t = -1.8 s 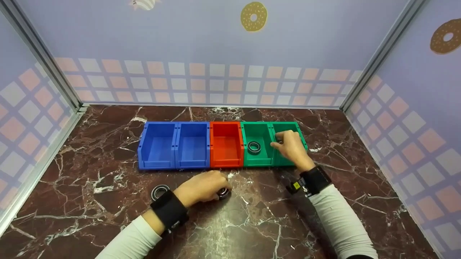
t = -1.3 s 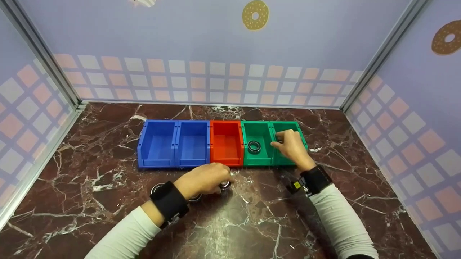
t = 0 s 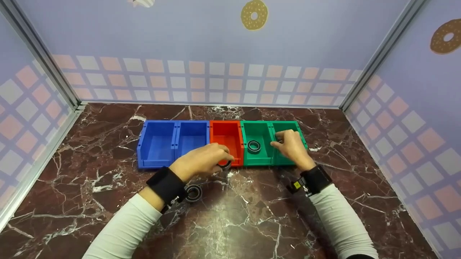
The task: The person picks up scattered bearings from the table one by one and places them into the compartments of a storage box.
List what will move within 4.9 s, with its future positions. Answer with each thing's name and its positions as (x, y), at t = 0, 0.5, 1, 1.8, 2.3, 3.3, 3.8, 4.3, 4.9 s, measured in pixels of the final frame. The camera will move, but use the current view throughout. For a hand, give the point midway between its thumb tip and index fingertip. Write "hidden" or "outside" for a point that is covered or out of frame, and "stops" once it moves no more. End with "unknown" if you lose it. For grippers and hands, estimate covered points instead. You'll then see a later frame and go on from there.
black and silver ring bearing: (224, 163) (225, 155) (227, 146) (228, 137) (227, 136) (226, 139) (227, 143) (228, 145) (228, 149)
left hand: (225, 163) (227, 156) (228, 146) (230, 136) (228, 137) (228, 140) (228, 143) (228, 146) (228, 148)

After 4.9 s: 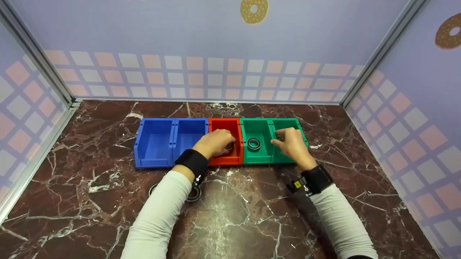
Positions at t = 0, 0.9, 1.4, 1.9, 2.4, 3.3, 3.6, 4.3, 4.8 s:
left hand: (227, 146) (225, 147) (226, 147) (225, 147) (225, 147) (224, 142) (215, 146) (202, 177) (198, 193)

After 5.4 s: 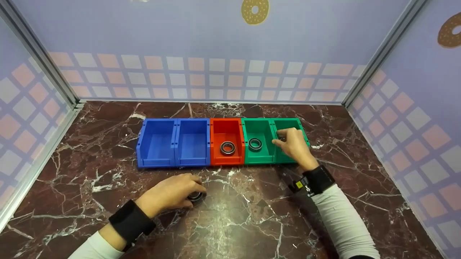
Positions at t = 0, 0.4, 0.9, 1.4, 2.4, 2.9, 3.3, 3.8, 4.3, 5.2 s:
black and silver ring bearing: (194, 195) (195, 196) (195, 195) (194, 194) (193, 191) (192, 188) (192, 185) (192, 180) (192, 174) (193, 165)
left hand: (197, 197) (195, 197) (195, 196) (195, 195) (196, 191) (195, 189) (196, 186) (197, 180) (196, 175) (197, 165)

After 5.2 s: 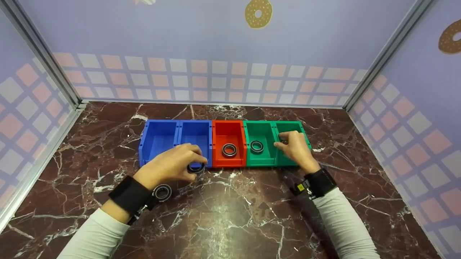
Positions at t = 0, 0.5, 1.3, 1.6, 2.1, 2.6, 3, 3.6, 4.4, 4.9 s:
black and silver ring bearing: (195, 166) (196, 158) (195, 145) (195, 142) (194, 137) (194, 135) (195, 135) (195, 138) (197, 142) (198, 145)
left hand: (199, 167) (200, 160) (199, 146) (199, 142) (199, 138) (198, 135) (198, 135) (199, 137) (199, 140) (200, 144)

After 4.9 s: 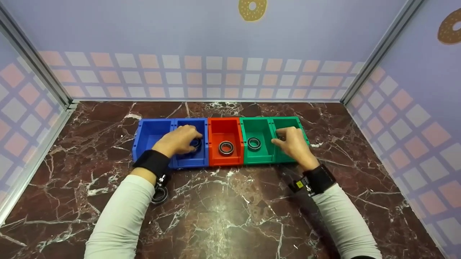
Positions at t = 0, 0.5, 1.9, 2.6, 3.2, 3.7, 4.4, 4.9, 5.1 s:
left hand: (196, 142) (195, 145) (194, 146) (194, 146) (196, 142) (191, 141) (175, 167) (173, 182) (172, 185)

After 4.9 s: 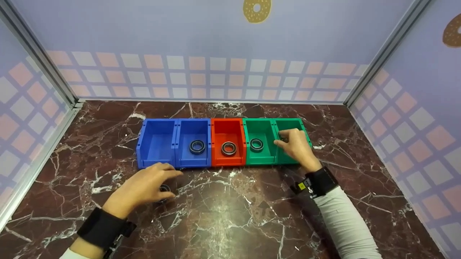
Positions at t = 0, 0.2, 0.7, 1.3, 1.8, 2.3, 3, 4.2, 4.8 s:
left hand: (176, 181) (174, 185) (170, 190) (170, 192) (168, 194) (165, 194) (166, 194) (168, 190) (169, 186)

